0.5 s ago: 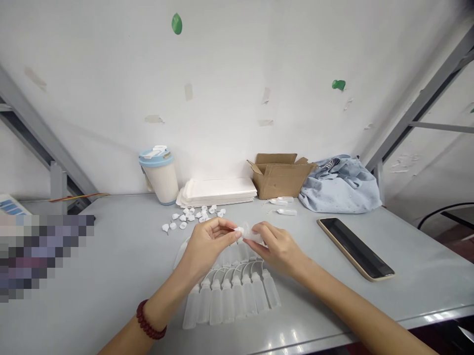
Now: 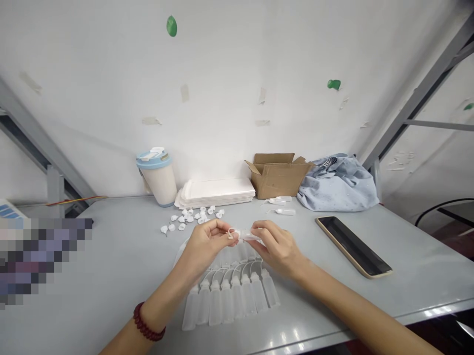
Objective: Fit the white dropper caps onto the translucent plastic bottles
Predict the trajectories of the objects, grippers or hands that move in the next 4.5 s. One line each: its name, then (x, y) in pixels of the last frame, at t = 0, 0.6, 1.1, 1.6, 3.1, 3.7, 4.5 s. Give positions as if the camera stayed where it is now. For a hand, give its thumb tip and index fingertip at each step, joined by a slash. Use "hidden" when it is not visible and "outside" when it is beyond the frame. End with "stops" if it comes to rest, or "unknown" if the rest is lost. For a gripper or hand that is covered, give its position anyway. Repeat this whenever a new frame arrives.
white dropper cap: (237, 235) (238, 235) (237, 239) (237, 241) (239, 243) (241, 240) (245, 241)
left hand: (240, 231)/(236, 233) (244, 235)/(241, 234) (245, 240)/(244, 245) (240, 229)/(233, 255) (241, 234)/(235, 260) (244, 233)/(240, 259) (250, 240)/(243, 262)
right hand: (251, 237)/(253, 237) (249, 238)/(253, 238) (252, 238)/(253, 240) (252, 239)/(252, 241) (251, 244)/(255, 245) (249, 246)/(254, 241) (254, 226)/(261, 238)

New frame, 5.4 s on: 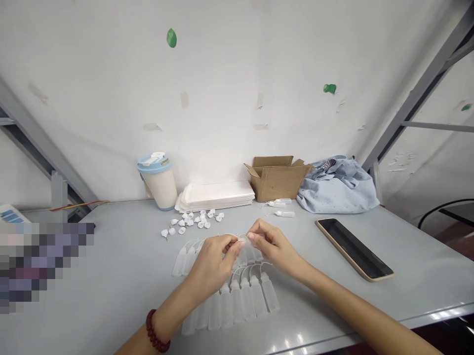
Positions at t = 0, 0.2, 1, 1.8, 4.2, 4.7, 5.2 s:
translucent plastic bottle: (253, 242) (254, 239) (285, 208) (291, 207) (286, 209) stops
white dropper cap: (242, 241) (244, 239) (277, 207) stops
white dropper cap: hidden hidden hidden (205, 222) (212, 221) (214, 220) (217, 224)
left hand: (243, 241)/(241, 257) (241, 239)/(240, 253) (203, 225)/(209, 220) (206, 224)/(208, 222) (212, 223)/(214, 222) (215, 224)/(217, 222) (218, 227)/(220, 224)
right hand: (248, 234)/(253, 243) (248, 229)/(255, 239) (283, 208)/(282, 206) (290, 205)/(290, 203) unknown

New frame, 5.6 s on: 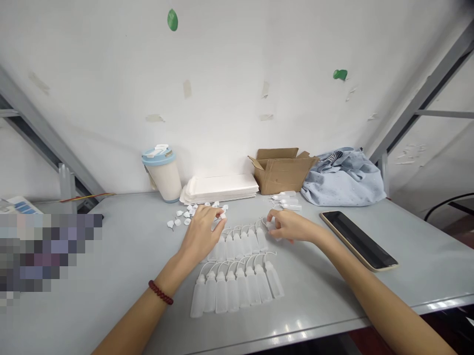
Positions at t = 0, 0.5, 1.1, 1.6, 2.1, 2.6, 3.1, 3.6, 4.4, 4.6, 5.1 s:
translucent plastic bottle: (272, 230) (268, 216) (251, 226) (253, 227) (253, 228) (254, 233) (255, 232) (255, 232) (256, 225) stops
white dropper cap: (222, 216) (233, 222) (238, 223) (241, 225) (241, 227) (243, 232) (245, 231) stops
left hand: (224, 219)/(225, 216) (234, 223)/(236, 221) (239, 223)/(245, 220) (241, 228)/(248, 228) (244, 228)/(245, 233) (246, 229)/(241, 246) (247, 229)/(242, 248) (248, 228)/(247, 246) (244, 222)/(244, 238) (245, 224)/(244, 243) (243, 230)/(248, 233)
right hand: (275, 234)/(269, 226) (261, 218)/(256, 209) (250, 224)/(240, 225) (253, 218)/(250, 221) (253, 219)/(251, 221) (252, 221)/(251, 224) (251, 218)/(251, 225) (252, 218)/(253, 224) (251, 225)/(247, 226) (252, 223)/(249, 229) (254, 219)/(269, 231)

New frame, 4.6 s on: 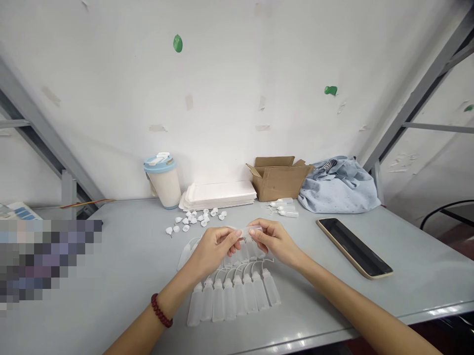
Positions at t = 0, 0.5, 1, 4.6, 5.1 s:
translucent plastic bottle: (253, 233) (253, 234) (255, 237) (288, 214) (288, 214)
white dropper cap: (243, 234) (242, 235) (244, 237) (280, 214) (280, 214)
left hand: (242, 231)/(241, 249) (241, 237)/(245, 239) (243, 240)/(248, 242) (202, 229)/(213, 228) (202, 230)/(213, 228)
right hand: (249, 230)/(246, 235) (251, 225)/(266, 238) (251, 224)/(257, 245) unknown

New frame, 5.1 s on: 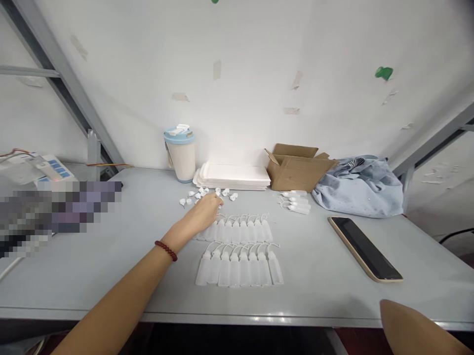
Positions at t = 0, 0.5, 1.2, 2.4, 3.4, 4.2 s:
translucent plastic bottle: (267, 232) (267, 232) (267, 232) (267, 218) (260, 220) (261, 219)
white dropper cap: (220, 201) (218, 201) (220, 207) (242, 210) (250, 216) (252, 216)
left hand: (213, 207)/(223, 207) (214, 206)/(222, 207) (218, 208)/(220, 212) (244, 211)/(246, 211) (253, 216)/(252, 216) (256, 217)/(254, 224)

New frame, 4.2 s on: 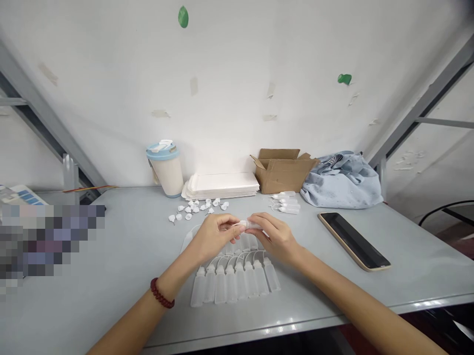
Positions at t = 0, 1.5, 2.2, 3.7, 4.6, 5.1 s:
translucent plastic bottle: (253, 226) (253, 226) (255, 228) (254, 228) (254, 226) (288, 214)
white dropper cap: (243, 224) (243, 225) (245, 226) (245, 225) (246, 223) (279, 213)
right hand: (251, 229)/(247, 223) (249, 228)/(252, 223) (246, 233)/(251, 225) (253, 219)/(250, 221) (253, 219)/(247, 223) (287, 215)/(281, 213)

